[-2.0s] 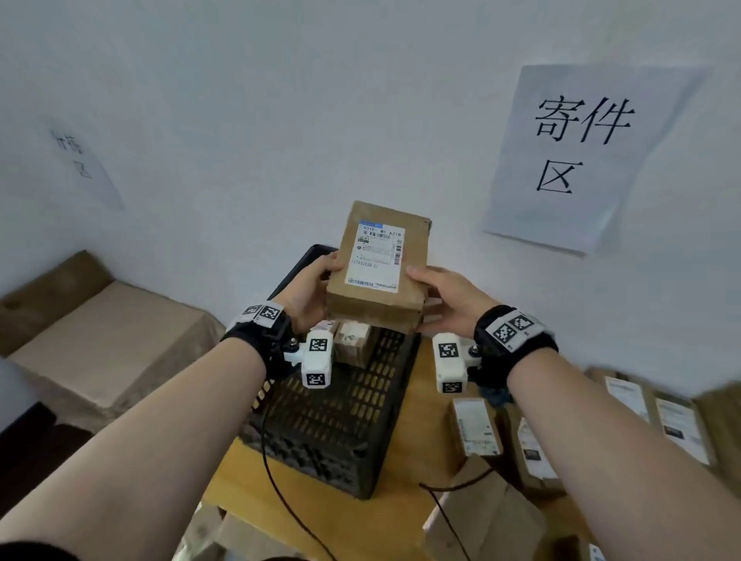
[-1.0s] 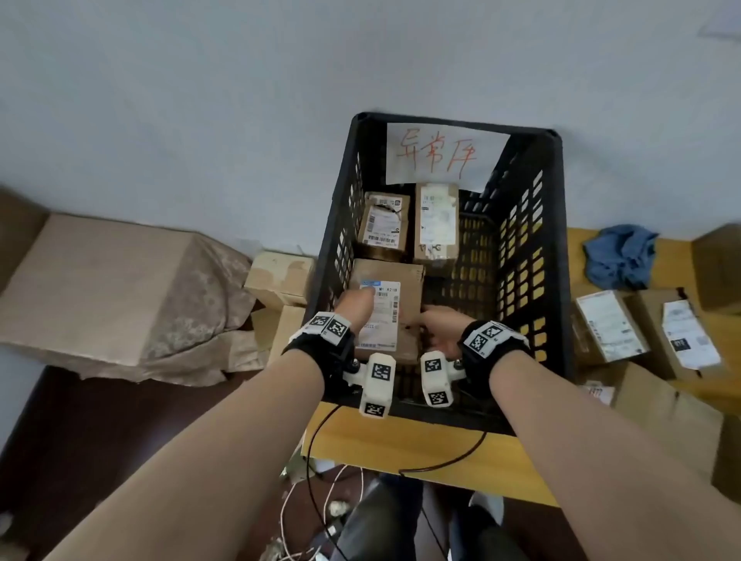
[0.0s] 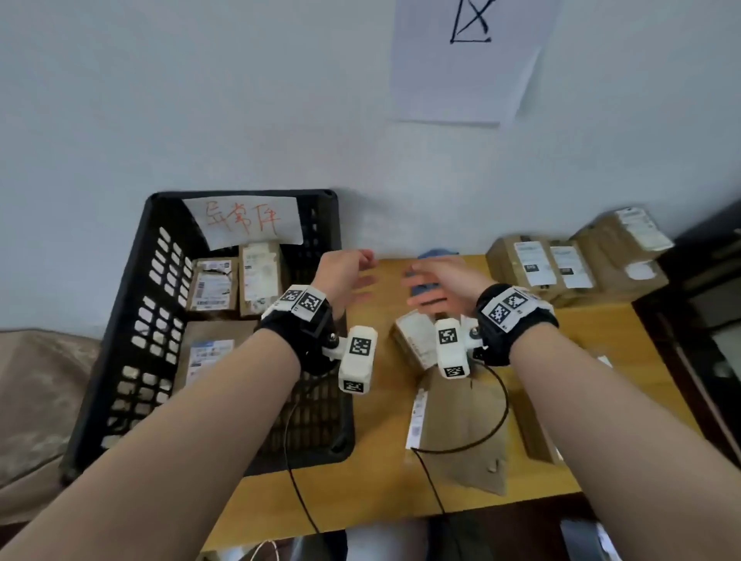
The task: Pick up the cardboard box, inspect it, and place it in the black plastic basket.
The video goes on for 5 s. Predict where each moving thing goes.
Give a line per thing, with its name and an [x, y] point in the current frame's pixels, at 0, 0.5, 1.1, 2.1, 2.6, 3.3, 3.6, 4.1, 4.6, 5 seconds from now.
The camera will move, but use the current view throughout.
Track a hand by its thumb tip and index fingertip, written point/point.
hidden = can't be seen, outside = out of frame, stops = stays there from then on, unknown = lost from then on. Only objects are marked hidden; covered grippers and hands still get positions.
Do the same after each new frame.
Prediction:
torn cardboard box with 010 label: [475, 332] [475, 332] [484, 312] outside outside outside outside outside outside outside
left hand: [361, 266]/[376, 259] [465, 308]/[472, 309] [480, 308]/[463, 304] outside outside outside outside outside outside outside
right hand: [409, 266]/[407, 269] [500, 295]/[494, 293] [494, 298]/[490, 291] outside outside outside outside outside outside outside

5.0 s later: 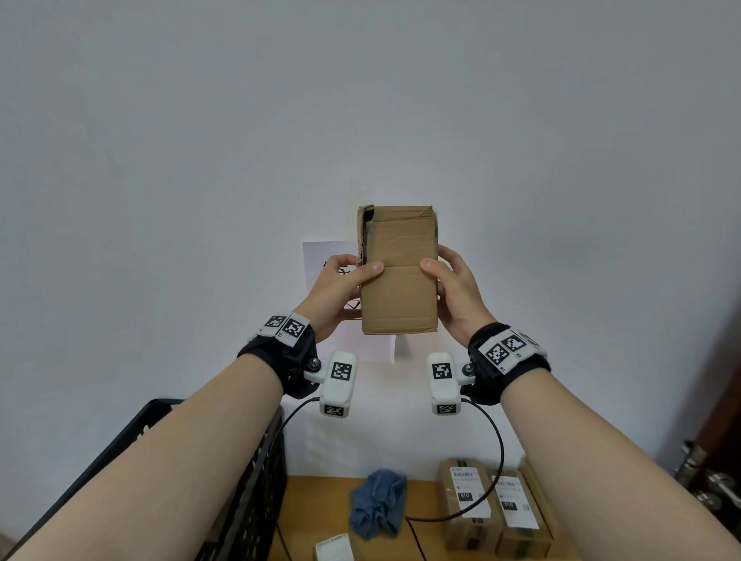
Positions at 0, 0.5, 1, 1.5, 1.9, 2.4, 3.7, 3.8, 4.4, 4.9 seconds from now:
torn cardboard box with 010 label: [398, 270] [402, 266] [390, 249] [400, 248] [394, 257] [391, 264] [396, 255] [400, 257] [398, 264] [395, 269]
left hand: [384, 266]/[363, 265] [384, 274]/[363, 262] [386, 255]/[354, 241] [375, 256]/[372, 242] [372, 275]/[371, 249] [376, 244]/[369, 250] [369, 242]/[365, 252] [370, 239]/[365, 248] [374, 250]/[370, 248] [352, 231]/[373, 254]
right hand: [420, 263]/[427, 248] [425, 262]/[428, 253] [386, 262]/[403, 249] [405, 273]/[423, 256] [405, 277]/[415, 244] [418, 252]/[417, 253] [423, 251]/[432, 240] [424, 252]/[436, 236] [421, 277]/[422, 240] [433, 242]/[422, 254]

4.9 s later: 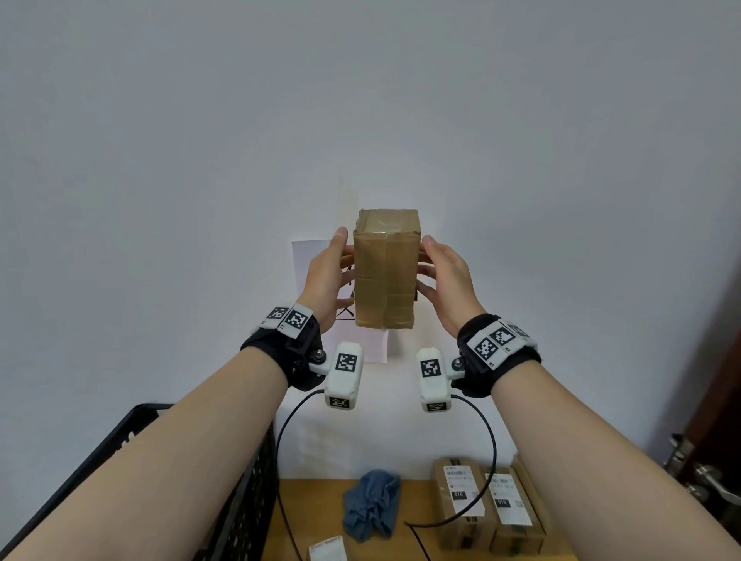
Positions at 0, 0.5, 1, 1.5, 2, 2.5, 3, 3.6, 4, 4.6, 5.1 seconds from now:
torn cardboard box with 010 label: [387, 267] [386, 251] [385, 243] [387, 255] [388, 255] [391, 242] [393, 244] [391, 257] [393, 247] [384, 277] [369, 386]
left hand: [343, 229]/[364, 252] [363, 248]/[364, 234] [360, 277]/[357, 252] [364, 261]/[363, 242] [363, 248]/[364, 243] [366, 247]/[366, 233] [365, 248]/[372, 243] [392, 261]/[353, 256] [378, 247]/[365, 260] [367, 282]/[354, 287] [356, 386]/[344, 395]
right hand: [425, 240]/[414, 252] [413, 256]/[410, 235] [412, 276]/[410, 235] [414, 263]/[407, 234] [419, 250]/[412, 235] [412, 262]/[415, 246] [416, 269]/[421, 250] [391, 275]/[424, 257] [413, 261]/[411, 255] [403, 284]/[413, 275] [389, 392]/[393, 378]

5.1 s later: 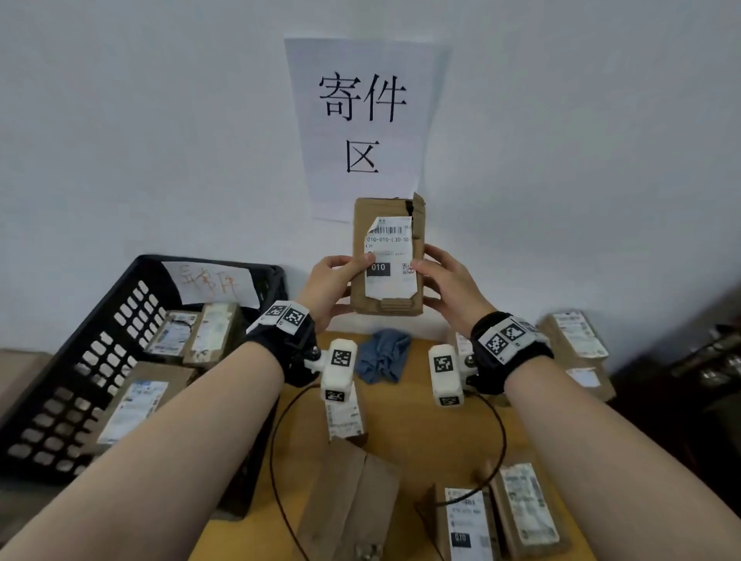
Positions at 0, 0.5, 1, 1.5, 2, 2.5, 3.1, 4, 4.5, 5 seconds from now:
torn cardboard box with 010 label: [388, 256] [353, 358] [344, 388] [344, 389] [342, 392] [344, 389] [338, 384] stops
left hand: [373, 256]/[358, 264] [344, 356]/[336, 370] [337, 381]/[326, 396] [337, 385]/[319, 398] [330, 389]/[321, 400] [331, 384]/[327, 397] [325, 374]/[316, 374] [329, 383]/[319, 383] [331, 383]/[321, 386] [323, 379]/[321, 384]
right hand: [412, 265]/[417, 248] [373, 348]/[372, 341] [364, 369]/[371, 356] [338, 377]/[340, 393] [342, 378]/[340, 394] [365, 368]/[359, 378] [341, 374]/[347, 384] [337, 358]/[349, 382] [331, 373]/[338, 391] [338, 377]/[356, 358]

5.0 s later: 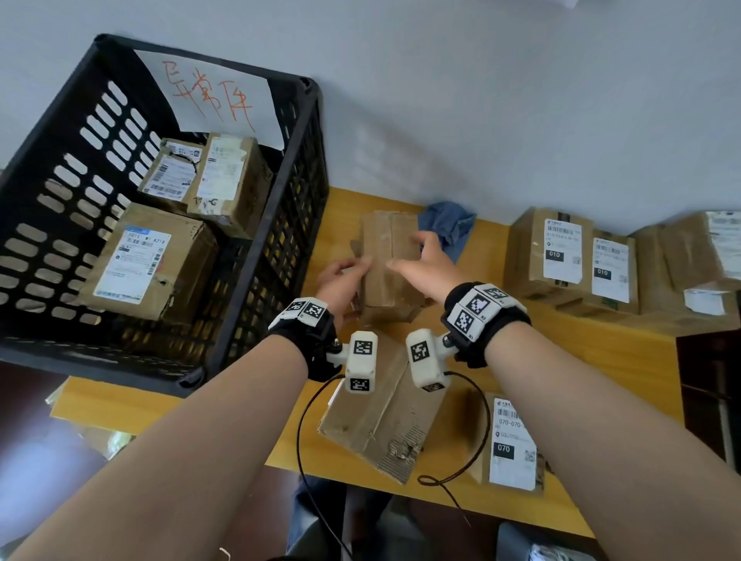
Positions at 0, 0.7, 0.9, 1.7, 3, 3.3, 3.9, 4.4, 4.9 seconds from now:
torn cardboard box with 010 label: [390, 266] [378, 259] [383, 261] [380, 264] [373, 260] [371, 260] [375, 262] [365, 254] [373, 254]
left hand: [367, 257]/[363, 262] [361, 257]/[346, 257] [367, 260]/[356, 258] [370, 262]/[351, 261] [365, 264]/[352, 260] [362, 266]/[352, 264] [367, 265]/[362, 266] [348, 233]/[346, 240] [356, 238]/[346, 244]
right hand: [389, 258]/[413, 235] [397, 269]/[403, 253] [404, 269]/[399, 256] [378, 243]/[386, 271] [388, 261]/[399, 242] [377, 228]/[377, 266] [373, 247]/[375, 264] [410, 201]/[396, 242] [394, 232]/[404, 232]

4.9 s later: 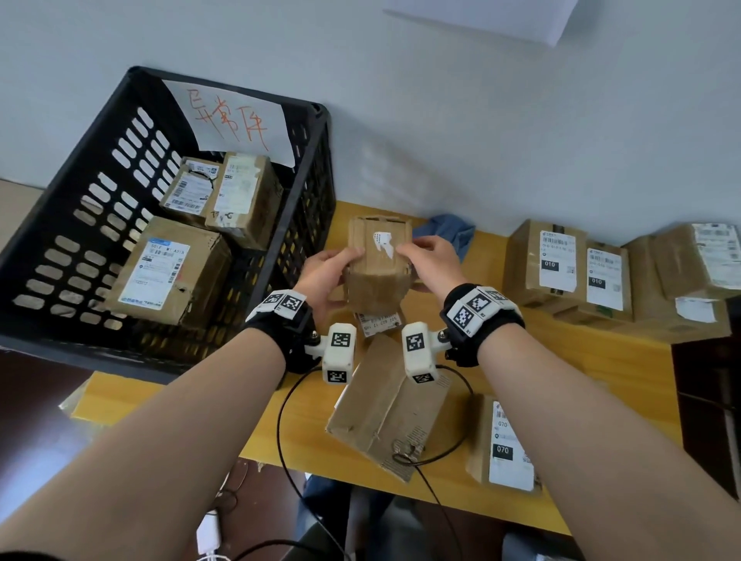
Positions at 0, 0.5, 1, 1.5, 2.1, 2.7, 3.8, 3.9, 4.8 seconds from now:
torn cardboard box with 010 label: [377, 264] [375, 270] [374, 266] [381, 270] [374, 248] [381, 266] [389, 267] [400, 249] [256, 64]
left hand: [362, 249]/[352, 255] [363, 265]/[354, 263] [362, 262]/[354, 263] [336, 225]/[355, 254] [340, 251]/[349, 244] [370, 261]/[357, 259] [370, 263]/[365, 262] [378, 253]/[374, 248] [215, 52]/[203, 58]
right hand: [397, 243]/[407, 243] [375, 243]/[390, 276] [376, 233]/[374, 270] [420, 219]/[407, 258] [428, 258]/[404, 242] [434, 222]/[412, 214] [435, 220]/[432, 232] [427, 210]/[428, 239] [283, 107]/[310, 93]

